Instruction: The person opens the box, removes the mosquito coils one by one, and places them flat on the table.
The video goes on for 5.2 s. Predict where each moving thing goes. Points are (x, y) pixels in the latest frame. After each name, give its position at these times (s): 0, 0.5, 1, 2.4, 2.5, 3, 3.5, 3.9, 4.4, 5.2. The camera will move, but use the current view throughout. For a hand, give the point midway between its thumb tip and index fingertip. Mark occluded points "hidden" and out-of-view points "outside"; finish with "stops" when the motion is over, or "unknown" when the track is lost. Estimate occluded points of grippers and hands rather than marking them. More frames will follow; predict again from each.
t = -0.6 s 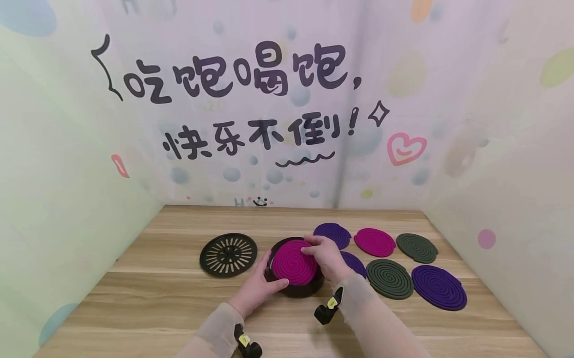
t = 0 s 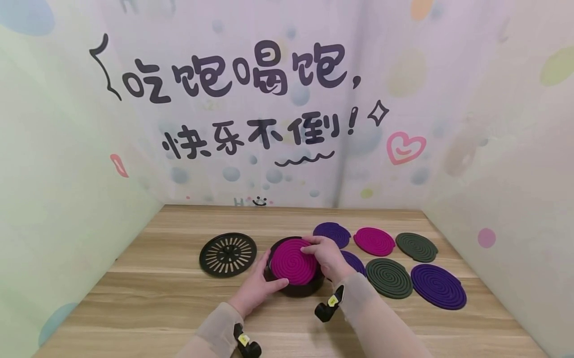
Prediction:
magenta mosquito coil: (293, 262) (292, 261) (292, 260) (300, 247) (302, 247) (323, 249) (344, 261) (355, 280) (366, 304) (369, 317)
right hand: (300, 244) (299, 244) (298, 245) (310, 236) (313, 236) (334, 239) (353, 249) (360, 264) (367, 283) (370, 296)

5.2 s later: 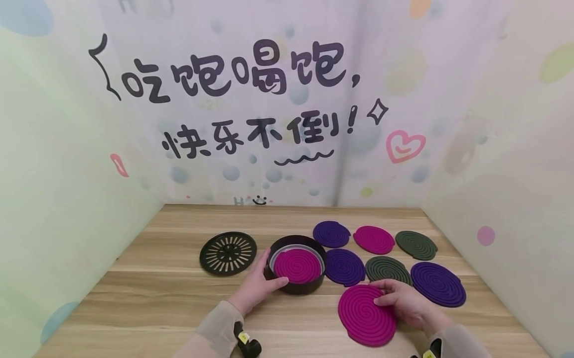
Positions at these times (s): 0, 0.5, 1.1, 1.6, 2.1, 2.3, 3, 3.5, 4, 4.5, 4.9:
magenta mosquito coil: (367, 314) (371, 317) (371, 319) (371, 319) (381, 301) stops
right hand: (369, 294) (375, 296) (378, 297) (379, 297) (366, 273) (346, 261) (306, 246) (304, 245) (301, 247) stops

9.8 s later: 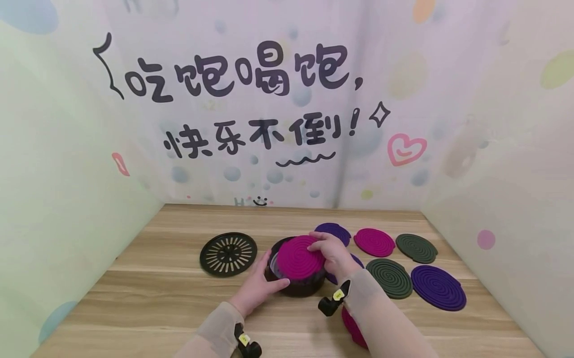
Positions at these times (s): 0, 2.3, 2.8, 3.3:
magenta mosquito coil: (301, 257) hidden hidden (435, 329)
round black box: (297, 266) hidden (289, 257) hidden

